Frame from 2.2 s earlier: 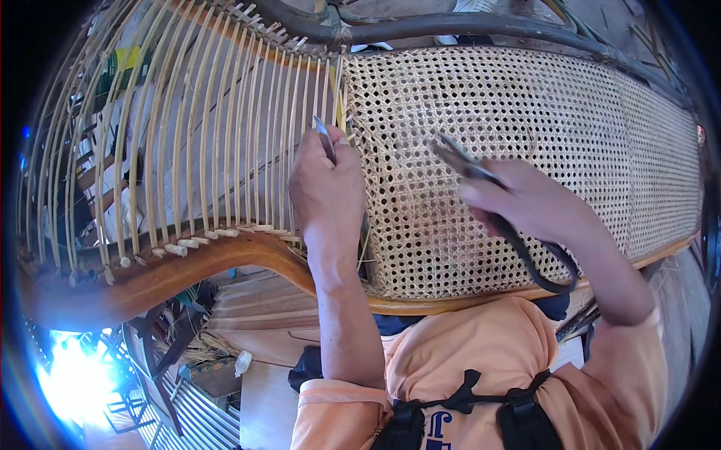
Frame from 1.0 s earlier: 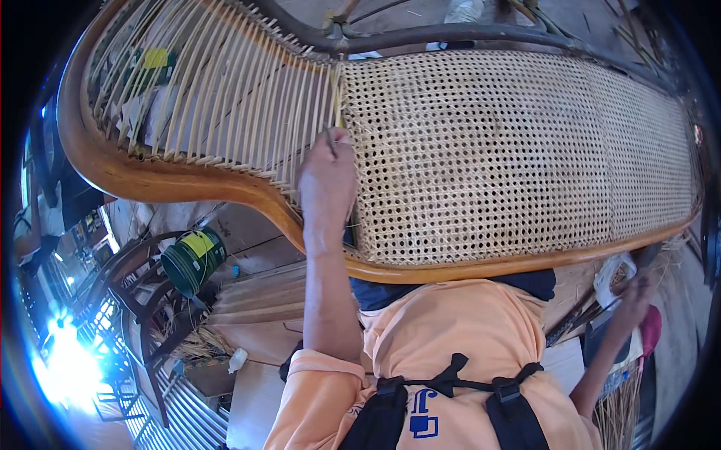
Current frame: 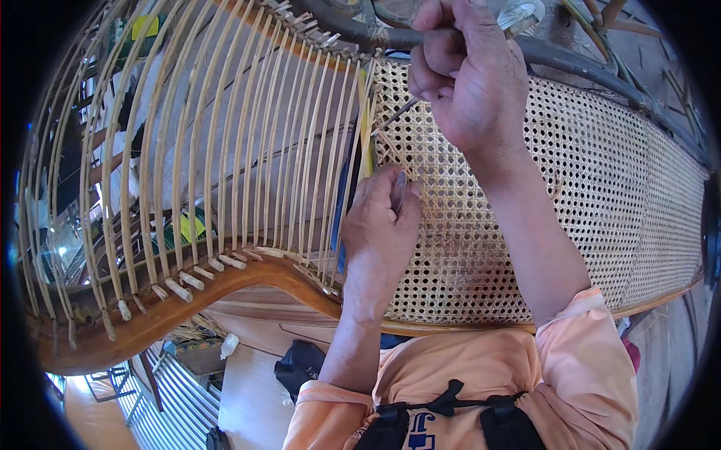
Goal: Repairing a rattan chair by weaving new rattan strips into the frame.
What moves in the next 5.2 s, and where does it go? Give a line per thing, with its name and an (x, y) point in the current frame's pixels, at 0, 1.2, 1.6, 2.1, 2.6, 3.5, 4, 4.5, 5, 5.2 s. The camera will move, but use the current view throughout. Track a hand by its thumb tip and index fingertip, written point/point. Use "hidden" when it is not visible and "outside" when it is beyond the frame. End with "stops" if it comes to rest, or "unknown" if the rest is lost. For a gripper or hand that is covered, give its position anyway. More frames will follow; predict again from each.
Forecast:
small dark-handled knife: (398, 198) (417, 198) (415, 196) (424, 179) (428, 174) (435, 168) stops
thin metal awl with wrapped handle: (434, 90) (426, 103) (422, 123) (415, 111) (419, 110) (397, 116) (391, 114) stops
left hand: (412, 190)/(395, 172) (416, 205)/(404, 168) (412, 206)/(399, 169) (413, 191)/(388, 148) (417, 195)/(393, 146) (420, 188)/(390, 142) (419, 186)/(393, 149) (419, 190)/(389, 144) (418, 190)/(391, 149) (418, 189)/(393, 150)
right hand: outside/(427, 25) (413, 39)/(374, 86) (401, 64)/(377, 114) (411, 43)/(392, 80) (396, 28)/(368, 81) (393, 114)/(382, 105) (393, 118)/(372, 111) (391, 128)/(377, 114) stops

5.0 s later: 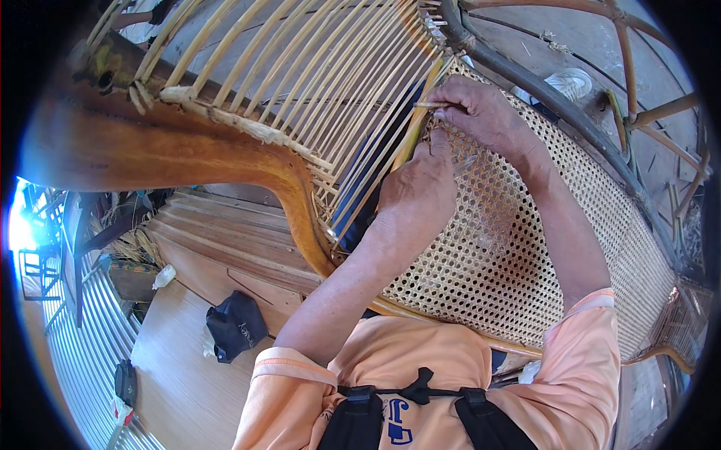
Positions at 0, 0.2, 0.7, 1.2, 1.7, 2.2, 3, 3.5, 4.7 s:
small dark-handled knife: (461, 168) (462, 167) (462, 168) (461, 168) (461, 166) (461, 165) (458, 167) (458, 167) (438, 82)
thin metal awl with wrapped handle: (440, 105) (441, 106) (442, 108) (441, 112) (434, 110) (434, 110) (449, 95) (453, 91) (492, 119)
left hand: (440, 177)/(432, 133) (440, 176)/(432, 134) (442, 176)/(433, 134) (441, 178)/(433, 136) (441, 178)/(433, 133) (442, 178)/(432, 132) (442, 177)/(432, 133) (442, 180)/(430, 137) (454, 92)/(434, 91)
right hand: (442, 115)/(430, 99) (442, 116)/(431, 101) (446, 114)/(437, 99) (448, 117)/(439, 104) (447, 115)/(436, 104) (447, 119)/(435, 107) (442, 103)/(450, 101) (443, 107)/(452, 106) (482, 125)/(476, 131)

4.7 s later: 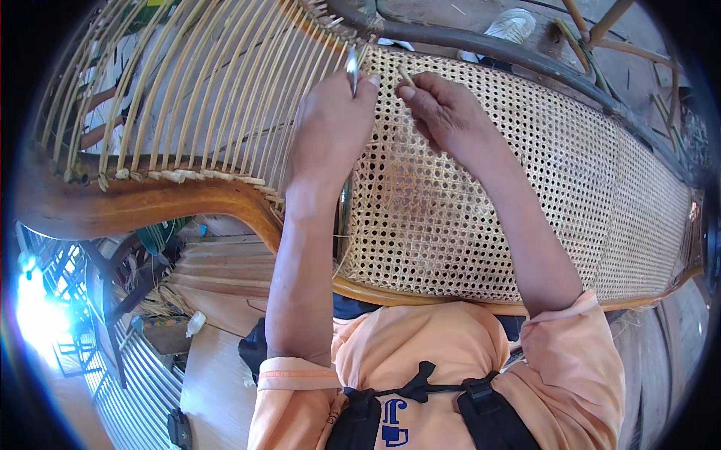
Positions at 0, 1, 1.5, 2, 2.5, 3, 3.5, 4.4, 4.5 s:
thin metal awl with wrapped handle: (415, 89) (383, 89) hidden hidden hidden hidden hidden (391, 96) (404, 92)
thin loose rattan strip: (345, 250) (354, 213) (345, 210) (352, 215) (361, 226) (363, 230) (365, 234) (363, 229) (368, 227)
left hand: (366, 79)/(355, 86) (376, 34)/(356, 40) (347, 85)/(339, 88) (351, 61)/(344, 58) (361, 67)/(364, 61) (373, 69)/(373, 63) (372, 68)/(373, 61) (363, 69)/(361, 65) (369, 67)/(364, 64)
right hand: (404, 98)/(407, 106) (371, 93)/(377, 91) (374, 95)/(374, 86) (374, 91)/(376, 80) (378, 82)/(387, 76) (375, 88)/(372, 85) (388, 79)/(382, 80) (391, 106)/(375, 93) (400, 105)/(386, 91)

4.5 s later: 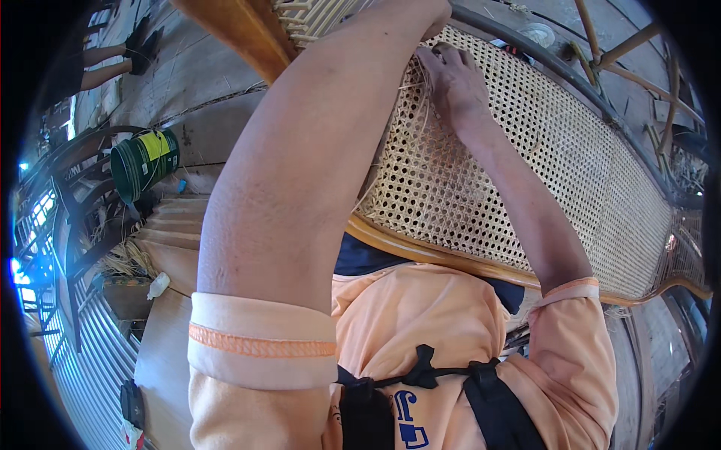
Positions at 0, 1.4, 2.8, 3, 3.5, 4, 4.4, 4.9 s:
small dark-handled knife: hidden (428, 95) (424, 93) (429, 94) (421, 77) (401, 61) (397, 68) (393, 49)
thin metal awl with wrapped handle: (439, 55) (491, 17) hidden hidden (408, 42) (490, 38) (548, 86) (474, 89)
thin loose rattan strip: (375, 180) hidden hidden hidden hidden (376, 159) stops
left hand: (411, 27)/(404, 25) (411, 87)/(403, 61) (407, 86)/(398, 60) (409, 84)/(400, 58) (407, 79)/(389, 59) (398, 65)/(390, 44) (410, 65)/(401, 58) (396, 53)/(390, 44)
right hand: (433, 65)/(423, 51) outside outside (433, 13)/(428, 20) (415, 52)/(415, 51) (494, 27)/(478, 30) (596, 102)/(558, 82) (482, 105)/(474, 95)

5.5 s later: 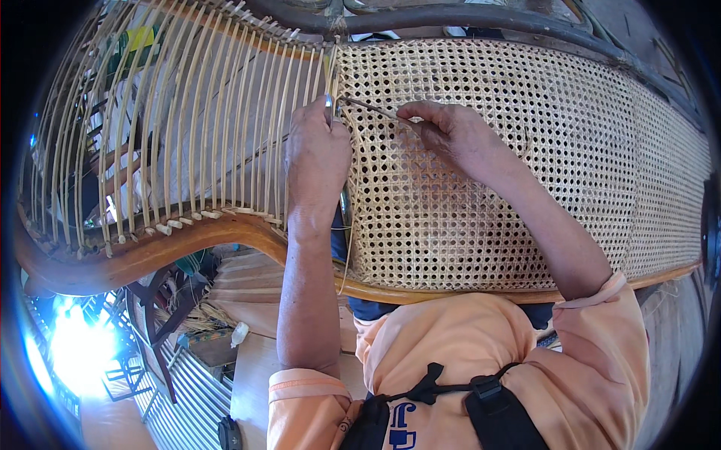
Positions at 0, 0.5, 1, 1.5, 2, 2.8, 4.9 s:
small dark-handled knife: (328, 112) (331, 115) (337, 118) (349, 124) (321, 196) (383, 256) (370, 248)
thin metal awl with wrapped handle: (394, 116) (395, 118) (397, 117) (400, 119) (398, 135) (380, 238) (373, 239)
left hand: (328, 121)/(326, 104) (331, 122)/(328, 101) (337, 128)/(330, 99) (345, 134)/(333, 102) (349, 165)/(342, 149) (399, 241)/(414, 247) (391, 235)/(402, 239)
right hand: (420, 125)/(404, 109) (414, 130)/(402, 113) (413, 128)/(401, 111) (417, 129)/(404, 116) (427, 154)/(420, 138) (347, 88)/(347, 82) (341, 81)/(359, 75)

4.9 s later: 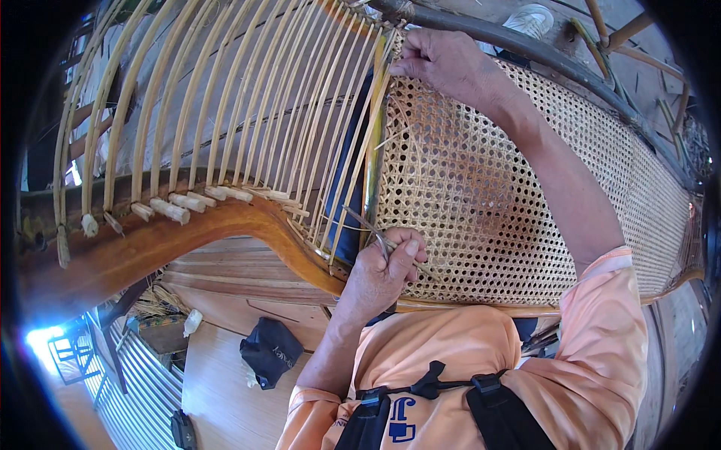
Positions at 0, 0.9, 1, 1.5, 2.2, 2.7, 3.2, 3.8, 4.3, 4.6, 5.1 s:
small dark-handled knife: (384, 252) (385, 252) (386, 260) (372, 212) (398, 192) (398, 193) (397, 200) (393, 183) (404, 178) stops
thin metal awl with wrapped handle: (389, 243) (391, 242) (399, 253) (487, 119) (483, 35) (455, 42) (489, 50) (461, 46) (443, 116) stops
left hand: (412, 241)/(419, 246) (413, 243)/(424, 247) (413, 246)/(428, 250) (413, 181)/(405, 178) (409, 184)/(396, 171) (417, 185)/(398, 172) (419, 190)/(397, 173) (417, 178)/(396, 172) (409, 180)/(400, 161) stops
right hand: (393, 67)/(409, 67) (394, 71)/(420, 61) (404, 91)/(422, 83) (485, 167)/(464, 160) (420, 58)/(432, 48) (420, 58)/(424, 53) (405, 74)/(412, 62) (447, 92)/(442, 74) (452, 127)/(452, 126) (447, 125)/(448, 127) (449, 118)/(450, 122)

